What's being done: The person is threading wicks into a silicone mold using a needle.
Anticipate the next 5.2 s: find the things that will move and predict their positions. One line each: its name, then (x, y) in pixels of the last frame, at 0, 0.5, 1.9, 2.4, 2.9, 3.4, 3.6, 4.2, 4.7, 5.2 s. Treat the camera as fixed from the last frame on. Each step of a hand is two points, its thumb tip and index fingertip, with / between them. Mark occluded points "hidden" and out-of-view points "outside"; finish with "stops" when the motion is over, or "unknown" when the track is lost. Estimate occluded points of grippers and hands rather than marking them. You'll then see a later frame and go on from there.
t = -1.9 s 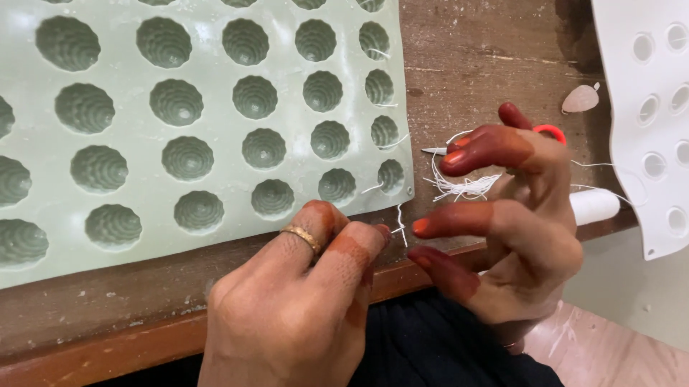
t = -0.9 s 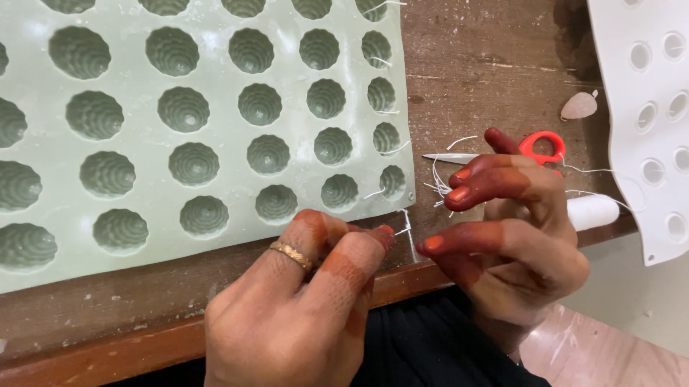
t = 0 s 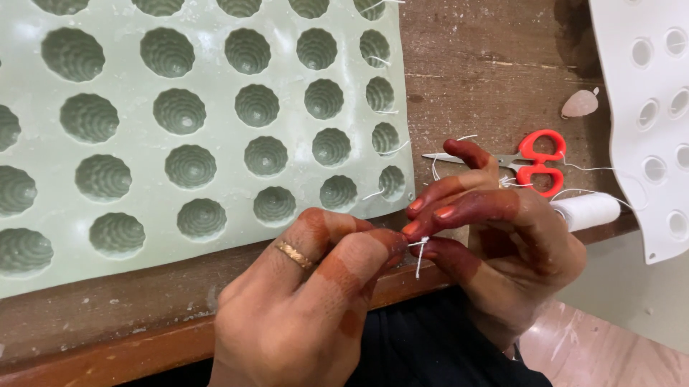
long metal needle: (410, 245) hidden (358, 232) (362, 227) (374, 223) (372, 225) (367, 222) (382, 214) (395, 207) (352, 209)
short white wick: (421, 254) (411, 234) (417, 234) (415, 230) (406, 233) (414, 232) (412, 232) (445, 213) (451, 212) (421, 229)
left hand: (370, 255)/(385, 240) (401, 255)/(387, 217) (400, 251)/(391, 215) (388, 244)/(379, 217) (378, 234)/(368, 215) (398, 248)/(392, 212) (395, 242)/(381, 216) (343, 217)/(368, 165) (391, 223)/(394, 194) (425, 255)/(406, 210)
right hand: (418, 240)/(452, 226) (425, 231)/(469, 225) (425, 219)/(446, 226) (406, 252)/(456, 173) (411, 221)/(432, 212) (413, 219)/(436, 214) (397, 234)/(426, 211) (465, 204)/(462, 206) (466, 209)/(455, 211) (434, 223)/(439, 218)

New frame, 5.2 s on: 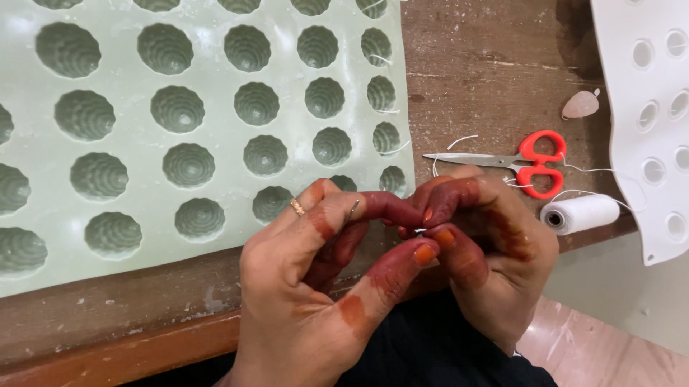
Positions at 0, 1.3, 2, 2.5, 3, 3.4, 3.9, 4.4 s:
long metal needle: (352, 211) (334, 215) (349, 215) (359, 216) (343, 202) (378, 215) (422, 232) (422, 229)
short white wick: (421, 230) (455, 220) (434, 225) (431, 226) (428, 228) (441, 220) stops
left hand: (426, 257)/(407, 211) (379, 247)/(378, 227) (423, 257)/(405, 203) (408, 249)/(391, 211) (398, 238)/(382, 205) (358, 212)/(380, 177) (402, 247)/(383, 217) (405, 253)/(394, 237)
right hand: (434, 224)/(439, 219) (473, 212)/(464, 211) (451, 220)/(446, 211) (420, 249)/(439, 211) (439, 221)/(447, 212) (451, 220)/(454, 215) stops

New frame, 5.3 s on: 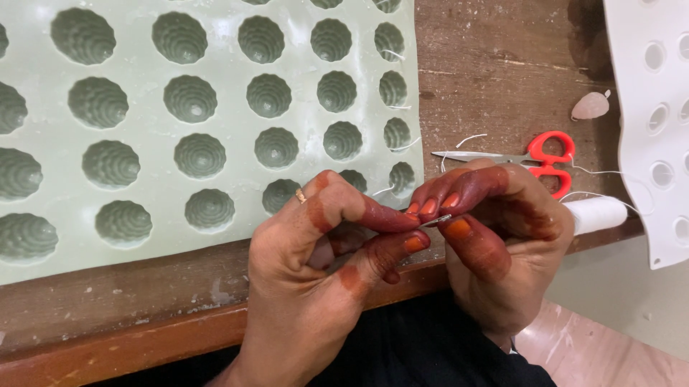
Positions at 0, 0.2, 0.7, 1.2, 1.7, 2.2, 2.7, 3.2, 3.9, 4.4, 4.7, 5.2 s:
long metal needle: (430, 223) (429, 223) (372, 207) (369, 187) (388, 199) (351, 201) (365, 198) (379, 191) (414, 210) (420, 217) stops
short white wick: (447, 217) (446, 217) (428, 222) hidden hidden hidden hidden (435, 213) (440, 203) (436, 211) stops
left hand: (409, 245)/(400, 230) (409, 245)/(397, 231) (413, 227)/(398, 204) (399, 221)/(386, 207) (395, 211)/(391, 204) (409, 233)/(388, 196) (403, 228)/(379, 198) (392, 214)/(391, 190) (397, 221)/(401, 213) (390, 232)/(397, 216) (405, 231)/(402, 217) (398, 234)/(402, 215)
right hand: (456, 223)/(461, 213) (454, 220)/(459, 214) (434, 222)/(443, 212) (406, 217)/(432, 199) (412, 214)/(427, 196) (422, 218)/(436, 203) (409, 223)/(433, 206) (447, 205)/(454, 199) (451, 202)/(450, 200) (444, 210)/(440, 205) (442, 210)/(439, 209) (447, 214)/(442, 211)

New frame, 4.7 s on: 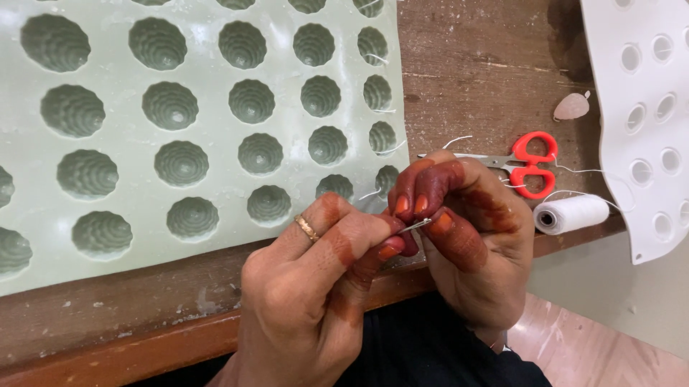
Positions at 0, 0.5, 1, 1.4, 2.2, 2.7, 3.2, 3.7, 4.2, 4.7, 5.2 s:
green silicone mold: (169, 105) (169, 105) (169, 105) (169, 105) (169, 105) (169, 105) (169, 105) (169, 105) (169, 105) (169, 105) (181, 86)
long metal needle: (411, 227) (413, 226) (413, 226) (411, 226) (411, 228) (407, 236) (402, 230) (401, 217) (401, 205) (492, 170) (544, 212)
short white wick: (426, 219) (428, 220) (430, 219) (428, 220) (426, 224) (423, 224) (419, 224) (404, 214) (455, 201) (579, 191) (610, 229)
left hand: (394, 238)/(391, 224) (387, 240)/(391, 221) (392, 239)/(390, 223) (386, 241)/(389, 225) (372, 247)/(387, 226) (358, 246)/(380, 226) (350, 249)/(375, 224) (368, 245)/(381, 223) (393, 239)/(344, 165) (318, 216)/(328, 193) (314, 167)/(318, 169)
right hand: (431, 216)/(427, 214) (436, 219)/(431, 216) (436, 216)/(431, 213) (436, 221)/(428, 215) (429, 230)/(432, 221) (423, 249)/(425, 227) (451, 237)/(471, 183) (413, 236)/(420, 212) (465, 198)/(490, 181) (554, 174)/(561, 174) (588, 215)/(580, 213)

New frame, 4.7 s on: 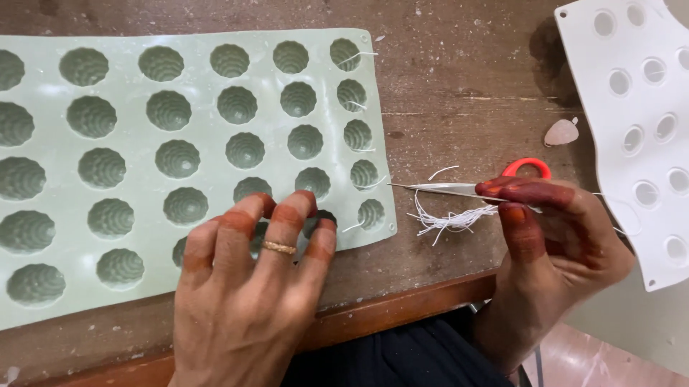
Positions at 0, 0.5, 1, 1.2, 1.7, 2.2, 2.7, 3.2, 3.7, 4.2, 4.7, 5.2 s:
green silicone mold: (178, 159) (196, 151) (219, 153) (221, 151) (222, 152) (224, 151) (226, 153) (228, 152) (228, 153) (226, 152) (225, 149) (231, 150)
long metal needle: (458, 195) (510, 229) (459, 240) (448, 243) (441, 240) (440, 237) (437, 230) (434, 231) (428, 232) (421, 229) (401, 222) (402, 220)
short white wick: (533, 209) (569, 241) (545, 286) (538, 296) (530, 290) (526, 287) (510, 271) (506, 264) (494, 261) (481, 253) (464, 243) (416, 255)
left hand: (310, 242)/(317, 223) (298, 203)/(305, 204) (318, 194)/(324, 177) (326, 197)/(330, 176) (328, 199)/(327, 174) (330, 200)/(326, 173) (339, 204)/(329, 178) (341, 204)/(325, 175) (343, 205)/(321, 174) (346, 208)/(316, 168) (348, 214)/(318, 170) (312, 207)/(306, 174)
right hand: (508, 195)/(518, 194) (545, 230)/(543, 228) (523, 268)/(547, 262) (524, 286)/(549, 264) (516, 276)/(531, 265) (507, 287)/(519, 262) (491, 243)/(513, 240) (481, 242)/(498, 242) (468, 239)/(489, 233) (452, 235)/(468, 238) (433, 236)/(442, 230) (451, 234)/(458, 231)

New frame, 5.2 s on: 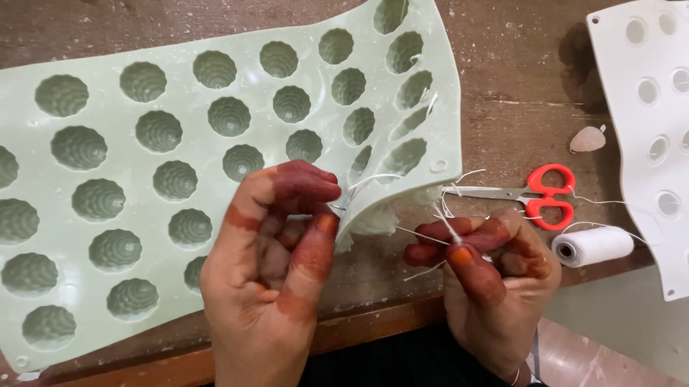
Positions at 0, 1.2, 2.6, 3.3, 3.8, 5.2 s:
green silicone mold: (243, 162) (250, 168) (254, 173) (239, 175) stops
long metal needle: (415, 233) (347, 225) (362, 250) (344, 231) hidden (492, 221)
short white wick: (428, 270) (407, 277) hidden hidden hidden hidden
left hand: (326, 223)/(321, 189) (367, 254)/(344, 203) (370, 252)/(373, 232) (359, 241)/(363, 226) (372, 253)/(384, 230) (360, 266)/(370, 209)
right hand: (465, 251)/(472, 247) (442, 251)/(456, 203) (464, 287)/(543, 268) (391, 248)/(391, 240) (383, 266)/(386, 236) (467, 223)/(465, 218)

